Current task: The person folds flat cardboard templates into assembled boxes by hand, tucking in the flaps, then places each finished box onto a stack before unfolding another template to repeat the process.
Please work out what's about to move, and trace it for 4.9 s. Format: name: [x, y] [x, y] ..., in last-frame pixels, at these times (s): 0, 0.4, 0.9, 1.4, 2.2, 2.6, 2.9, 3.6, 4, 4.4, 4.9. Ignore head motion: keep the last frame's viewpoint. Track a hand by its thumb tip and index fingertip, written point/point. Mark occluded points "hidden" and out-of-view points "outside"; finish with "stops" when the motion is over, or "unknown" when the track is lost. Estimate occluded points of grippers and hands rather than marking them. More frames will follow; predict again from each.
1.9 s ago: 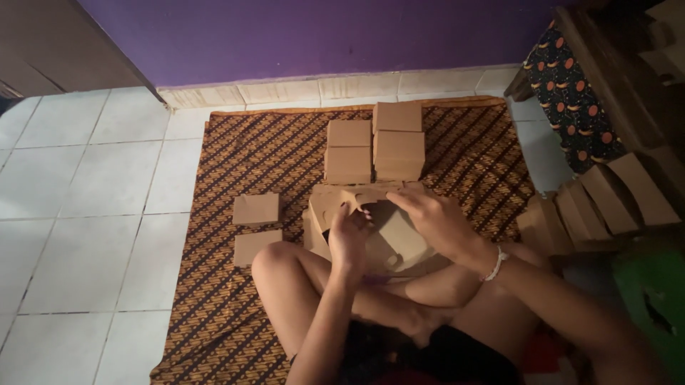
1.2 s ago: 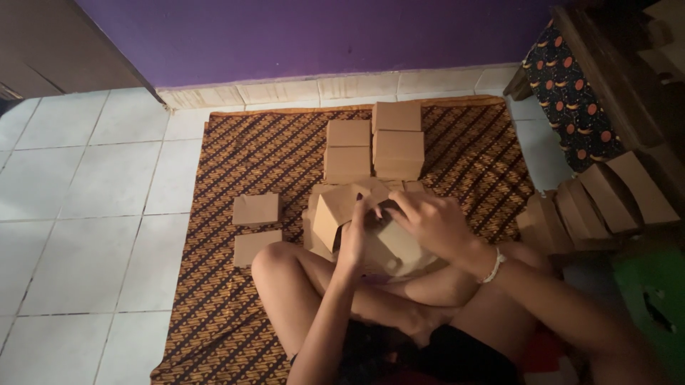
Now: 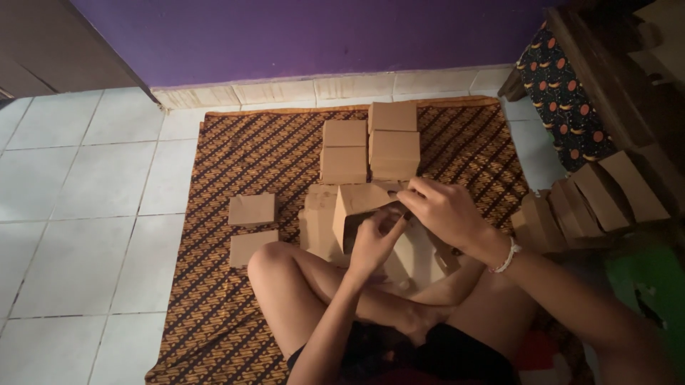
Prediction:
brown cardboard box: [380, 216] [380, 214] [380, 211] [382, 211] [383, 210] [381, 209] [379, 209] [367, 209] [363, 209] [368, 207] [409, 226]
left hand: [406, 222]/[402, 224] [391, 222]/[398, 220] [389, 213]/[391, 212] [387, 214]/[388, 210] [391, 214]/[385, 210] [397, 213]/[384, 201] [387, 208]/[379, 200] [363, 203]/[361, 204] [350, 203]/[359, 202] [356, 200]/[362, 199] [360, 224]/[365, 190]
right hand: [403, 192]/[414, 203] [407, 190]/[411, 198] [404, 196]/[401, 200] [404, 195]/[405, 200] [400, 199]/[402, 201] [401, 198]/[406, 199] [400, 199]/[405, 201] [403, 213]/[383, 200] [399, 242]/[397, 207] [415, 208]/[392, 203] [457, 173]/[442, 166]

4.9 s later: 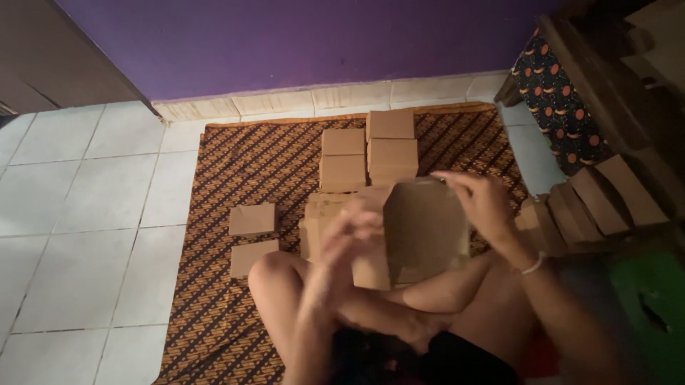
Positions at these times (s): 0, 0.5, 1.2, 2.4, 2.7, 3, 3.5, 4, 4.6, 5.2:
brown cardboard box: [405, 233] [406, 234] [391, 232] [377, 214] [373, 219] [369, 221] [367, 222] [367, 221] [363, 229] [375, 227]
left hand: [354, 233]/[360, 199] [347, 234]/[340, 198] [332, 234]/[339, 224] [326, 237]/[337, 230] [336, 239]/[342, 227] [346, 230]/[349, 216] [347, 222]/[324, 207] [348, 217]/[327, 203] [344, 236]/[324, 221] [363, 230]/[329, 211]
right hand: [451, 180]/[436, 173] [457, 173]/[446, 167] [439, 176]/[429, 144] [435, 222]/[433, 171] [431, 234]/[418, 184] [424, 247]/[404, 198] [422, 254]/[398, 207] [421, 251]/[396, 207] [399, 270]/[386, 223] [396, 264]/[408, 209]

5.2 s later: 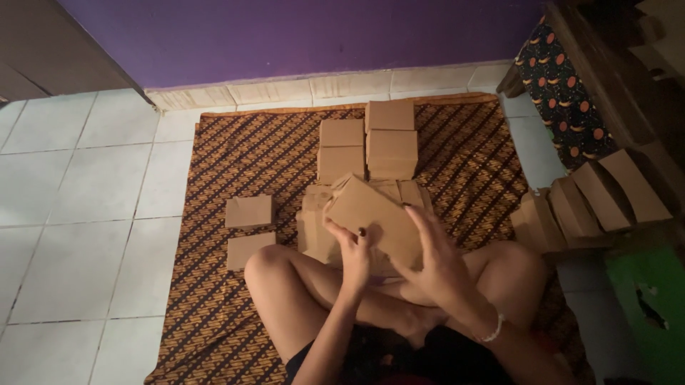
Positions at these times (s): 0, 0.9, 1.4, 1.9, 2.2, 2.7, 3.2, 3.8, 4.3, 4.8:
brown cardboard box: [372, 221] [401, 199] hidden [360, 197] [381, 182] [366, 174] [335, 171] [344, 167] [344, 135] [362, 142]
left hand: [361, 224]/[325, 205] [354, 226]/[325, 191] [346, 215]/[328, 187] [333, 224]/[327, 199] [336, 223]/[334, 204] [337, 232]/[334, 225] [333, 234]/[332, 228] [315, 269]/[302, 260] [331, 286]/[326, 282] [340, 307]/[336, 304]
right hand: [394, 259]/[406, 204] [427, 235]/[419, 213] [399, 245]/[405, 214] [407, 213]/[414, 184] [412, 213]/[420, 183] [410, 239]/[415, 228] [389, 238]/[405, 225] [373, 231]/[372, 217] [365, 164]/[364, 164] [379, 167]/[376, 174]

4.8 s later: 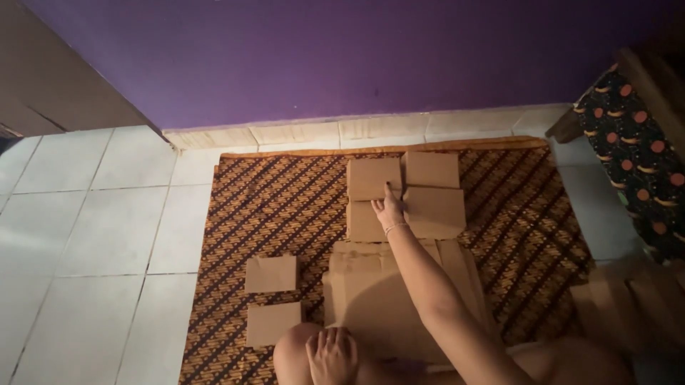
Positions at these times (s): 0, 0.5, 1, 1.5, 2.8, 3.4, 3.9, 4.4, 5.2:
brown cardboard box: [375, 178] [367, 197] stops
brown cardboard box template: [398, 302] [398, 302] [398, 302] [398, 302] [399, 278] outside outside [396, 355] outside
left hand: [348, 338]/[344, 335] [347, 338]/[344, 334] [337, 326]/[334, 324] [322, 303]/[319, 298] [324, 297]/[320, 292] [320, 296]/[318, 291] [363, 287]/[346, 261] [357, 290]/[351, 256] [357, 304]/[377, 271]
right hand: [388, 184]/[385, 190] [379, 195]/[378, 204] [438, 281]/[440, 272] [418, 270]/[443, 259] [432, 261]/[440, 244] [487, 278]/[489, 260] [398, 310]/[398, 296] [371, 346]/[363, 313] [442, 258]/[437, 253]

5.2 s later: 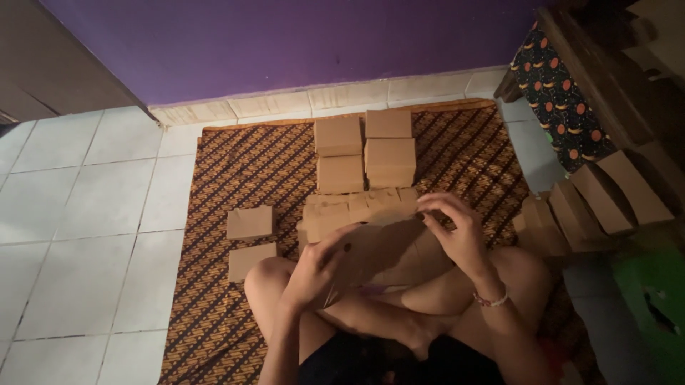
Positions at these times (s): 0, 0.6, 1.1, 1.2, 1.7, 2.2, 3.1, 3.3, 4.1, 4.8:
brown cardboard box template: [383, 252] [381, 234] [379, 218] [379, 217] [376, 212] [370, 216] [371, 215] [369, 213] [363, 218] [364, 227]
left hand: [342, 257]/[360, 225] [353, 214]/[342, 228] [361, 217]/[353, 208] [361, 215]/[354, 205] [377, 224]/[376, 207] [385, 226]/[383, 212] [383, 228]/[378, 214] [386, 226]/[380, 213] [389, 230]/[389, 218] [385, 237]/[386, 223]
right hand: [421, 213]/[416, 208] [415, 209]/[412, 210] [418, 201]/[419, 201] [420, 199]/[420, 201] [406, 202]/[408, 206] [406, 204]/[406, 210] [399, 215]/[403, 220] [393, 217]/[397, 224] [393, 216]/[395, 220] [422, 205]/[424, 208]

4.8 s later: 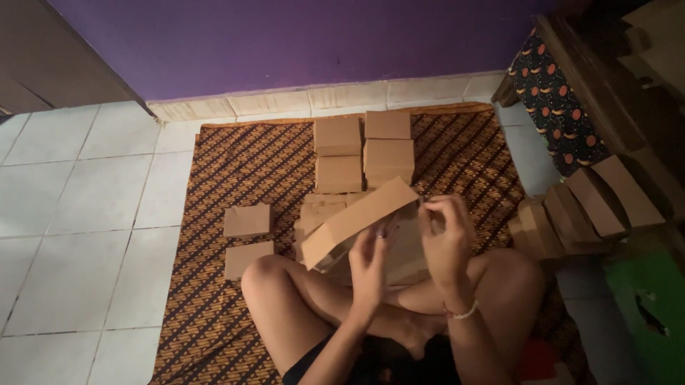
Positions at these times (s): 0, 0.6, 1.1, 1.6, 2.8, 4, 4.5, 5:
brown cardboard box template: [369, 225] [389, 214] [367, 211] [368, 210] [356, 241] stops
left hand: [386, 237]/[387, 223] [350, 226]/[354, 212] [395, 259]/[395, 239] [397, 263]/[390, 249] [395, 225]/[403, 223] [398, 233]/[396, 235] [396, 234]/[402, 230] [398, 235]/[394, 230]
right hand: [423, 205]/[426, 208] [460, 200]/[463, 201] [459, 209]/[449, 190] [394, 255]/[399, 253] [405, 206]/[418, 209] [404, 210]/[422, 213] [409, 207]/[425, 217] [415, 208]/[427, 216]

